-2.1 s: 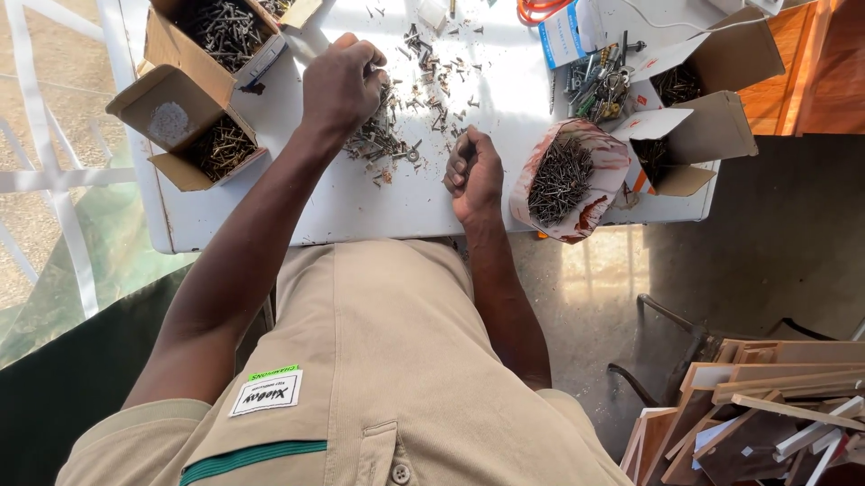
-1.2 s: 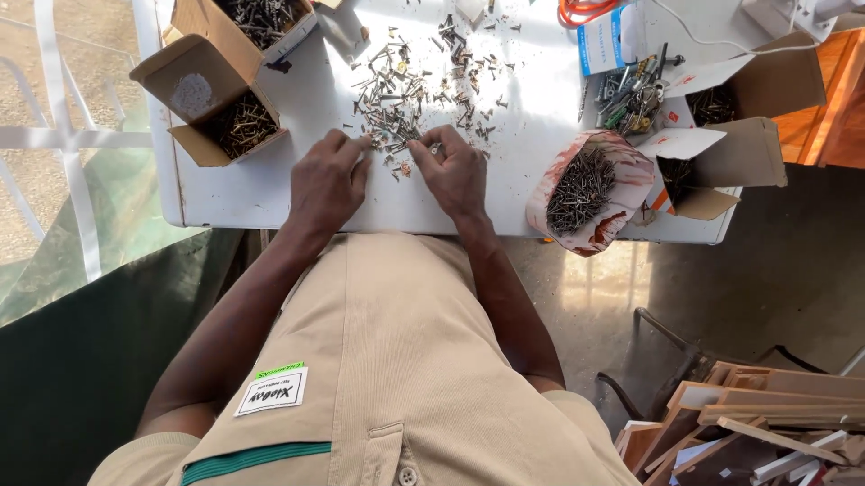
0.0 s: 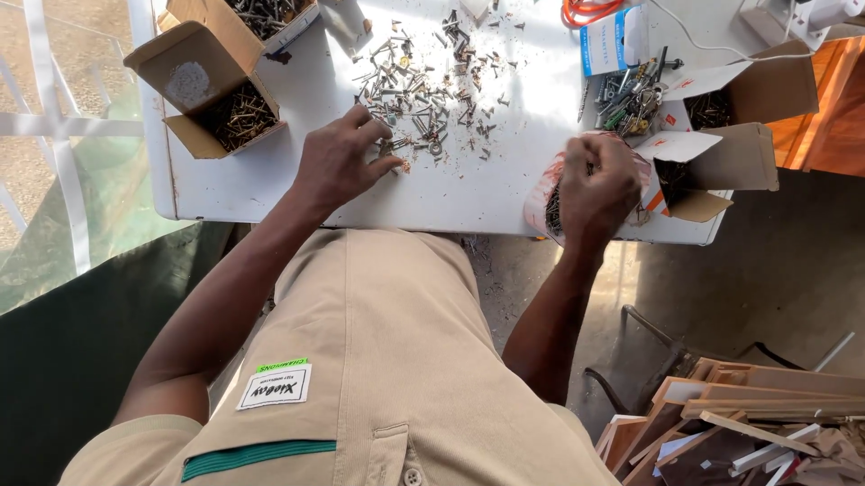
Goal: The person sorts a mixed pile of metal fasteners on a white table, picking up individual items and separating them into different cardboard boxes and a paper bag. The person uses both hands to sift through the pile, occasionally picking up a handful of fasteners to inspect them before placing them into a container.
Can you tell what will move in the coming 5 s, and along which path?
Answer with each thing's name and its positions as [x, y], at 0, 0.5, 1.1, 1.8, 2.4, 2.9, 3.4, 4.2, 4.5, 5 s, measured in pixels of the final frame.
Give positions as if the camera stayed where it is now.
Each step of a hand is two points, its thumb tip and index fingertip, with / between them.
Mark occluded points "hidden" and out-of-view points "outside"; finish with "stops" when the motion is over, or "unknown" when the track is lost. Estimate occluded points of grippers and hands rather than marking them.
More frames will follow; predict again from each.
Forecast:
handful of thin grey nails: hidden hidden hidden [470, 144] [443, 161] [421, 175] hidden hidden hidden hidden
left hand: [396, 160]/[388, 139] [360, 139]/[363, 133] [352, 144]/[353, 141] [358, 129]/[357, 130] [367, 134]/[361, 134] [408, 167]/[405, 168] [381, 132]/[372, 127] [405, 123]/[402, 116] [421, 114]/[410, 125] [416, 122]/[416, 126]
right hand: [579, 143]/[578, 146] [411, 147]/[408, 143] [426, 136]/[423, 126] [474, 127]/[470, 119] [403, 156]/[408, 156] [421, 140]/[419, 158] [426, 135]/[426, 129] [468, 123]/[473, 116] [440, 134]/[448, 128] [435, 136]/[442, 141]

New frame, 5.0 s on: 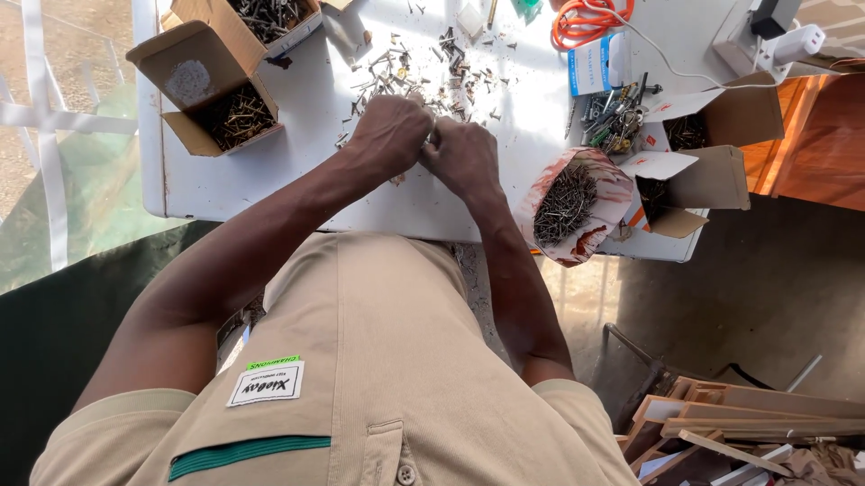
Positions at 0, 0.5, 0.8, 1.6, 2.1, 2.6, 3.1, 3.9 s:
handful of thin grey nails: hidden [488, 175] [447, 180] [484, 178] hidden hidden hidden [443, 172]
left hand: [410, 131]/[409, 134] [418, 140]/[405, 146] [465, 170]/[456, 163] [408, 160]/[418, 159] [410, 137]/[414, 135] [403, 144]/[407, 143] [405, 153]/[397, 148] [446, 150]/[432, 153]
right hand: [427, 144]/[434, 149] [506, 147]/[493, 161] [462, 141]/[446, 159] [491, 145]/[478, 166] [456, 132]/[458, 149] [442, 130]/[443, 127] [439, 146]/[438, 153] [449, 142]/[445, 156]

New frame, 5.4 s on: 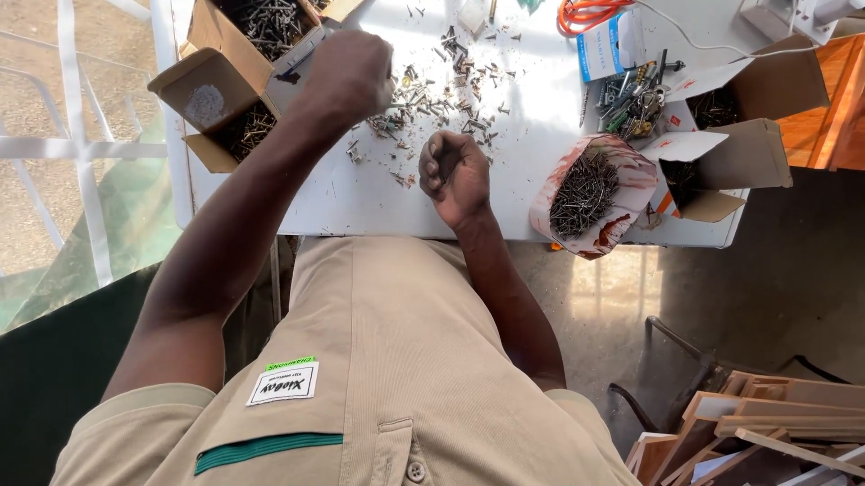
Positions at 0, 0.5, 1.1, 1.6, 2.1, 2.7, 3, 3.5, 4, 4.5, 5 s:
handful of thin grey nails: [446, 166] [445, 172] [447, 171] [428, 173] [437, 176] [428, 176] [425, 183] [431, 181] [431, 179] [433, 176] [438, 182]
left hand: [383, 84]/[378, 94] [373, 83]/[366, 98] [385, 109]/[370, 111] [394, 108]/[384, 106] [343, 109]/[351, 125] [381, 137]/[386, 131] [355, 78]/[349, 74] [365, 125]/[365, 122] [380, 119]/[377, 121] [411, 104]/[404, 102] [380, 87]/[370, 85]
right hand: [446, 136]/[437, 153] [446, 142]/[437, 161] [446, 142]/[438, 161] [423, 141]/[417, 160] [433, 145]/[427, 163] [423, 141]/[414, 162] [421, 148]/[413, 166] [425, 149]/[421, 168] [425, 146]/[419, 166] [432, 140]/[424, 162] [435, 143]/[429, 167]

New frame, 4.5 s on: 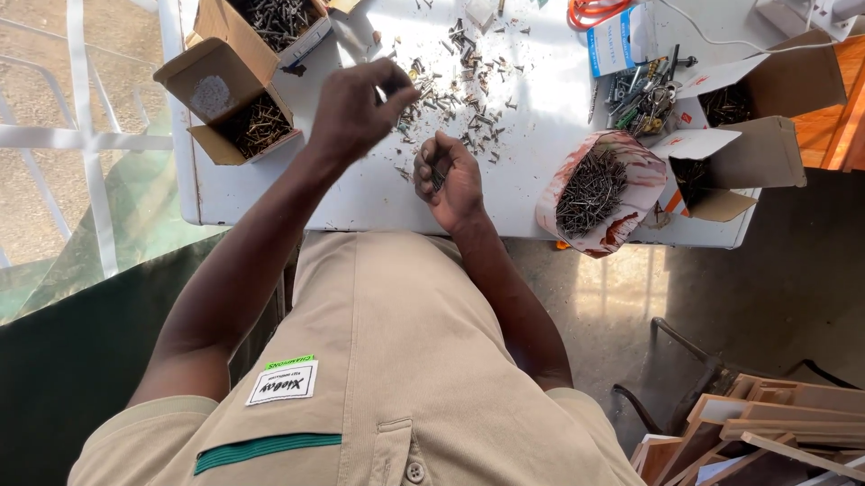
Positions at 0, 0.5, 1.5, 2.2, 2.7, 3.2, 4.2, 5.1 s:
left hand: [418, 98]/[411, 96] [387, 81]/[378, 79] [386, 126]/[381, 118] [384, 110]/[380, 108] [382, 111]/[376, 119] [377, 133]/[379, 133] [406, 126]/[406, 117] [397, 106]/[401, 133]
right hand: [439, 135]/[430, 157] [441, 138]/[435, 162] [440, 137]/[437, 165] [397, 112]/[417, 128] [430, 125]/[455, 148] [434, 129]/[444, 154] [428, 142]/[420, 169] [448, 142]/[445, 168]

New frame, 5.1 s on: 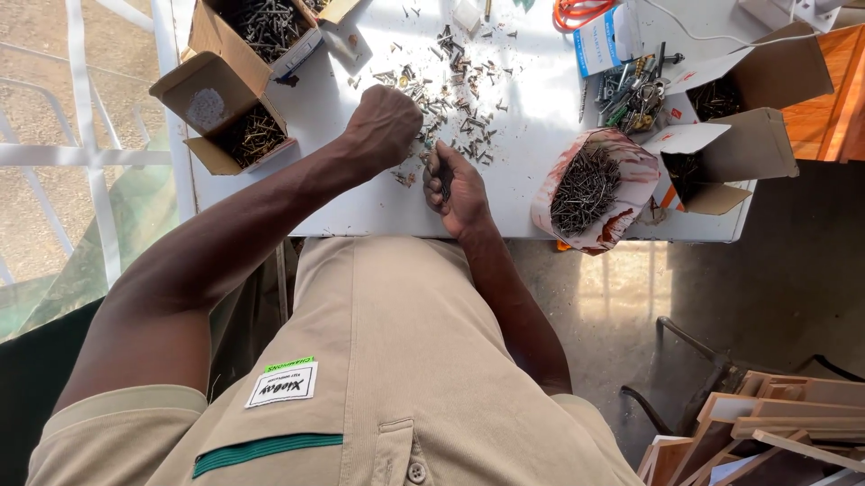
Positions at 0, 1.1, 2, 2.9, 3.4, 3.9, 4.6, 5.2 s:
handful of thin grey nails: [445, 180] [443, 172] [450, 159] [476, 168] [467, 171] [425, 172] [446, 169] [431, 179]
left hand: [389, 110]/[394, 137] [389, 124]/[384, 134] [386, 124]/[375, 122] [403, 132]/[403, 137] [407, 141]/[394, 139] [403, 144]/[401, 144] [331, 146]/[340, 156] [383, 132]/[374, 140]
right hand: [439, 142]/[438, 169] [443, 139]/[431, 162] [442, 117]/[424, 103] [479, 132]/[472, 161] [471, 134]/[463, 165] [422, 131]/[412, 153] [458, 125]/[429, 152] [438, 135]/[411, 159]

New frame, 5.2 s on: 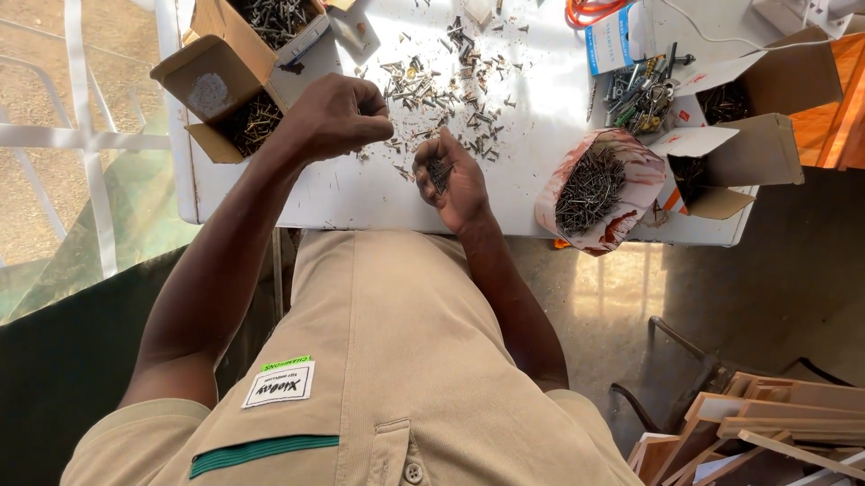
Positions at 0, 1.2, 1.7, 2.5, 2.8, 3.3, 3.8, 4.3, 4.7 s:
handful of thin grey nails: [439, 173] [432, 169] [440, 156] [444, 160] [443, 164] [568, 175] hidden hidden hidden
small metal screw: hidden hidden hidden hidden hidden [399, 148] [356, 145] [355, 162] [356, 162]
left hand: [393, 124]/[383, 132] [427, 142]/[423, 131] [422, 147]/[429, 151] [430, 153]/[428, 154] [433, 143]/[431, 143] [388, 146]/[389, 148] [356, 149]/[341, 144] [333, 168]/[342, 167] [328, 162]/[349, 163]
right hand: [448, 129]/[420, 152] [440, 136]/[423, 144] [458, 124]/[422, 107] [460, 130]/[432, 118] [454, 131]/[432, 127] [586, 151]/[575, 153] [520, 129]/[519, 127] [405, 148]/[400, 143] [399, 148]/[393, 145]

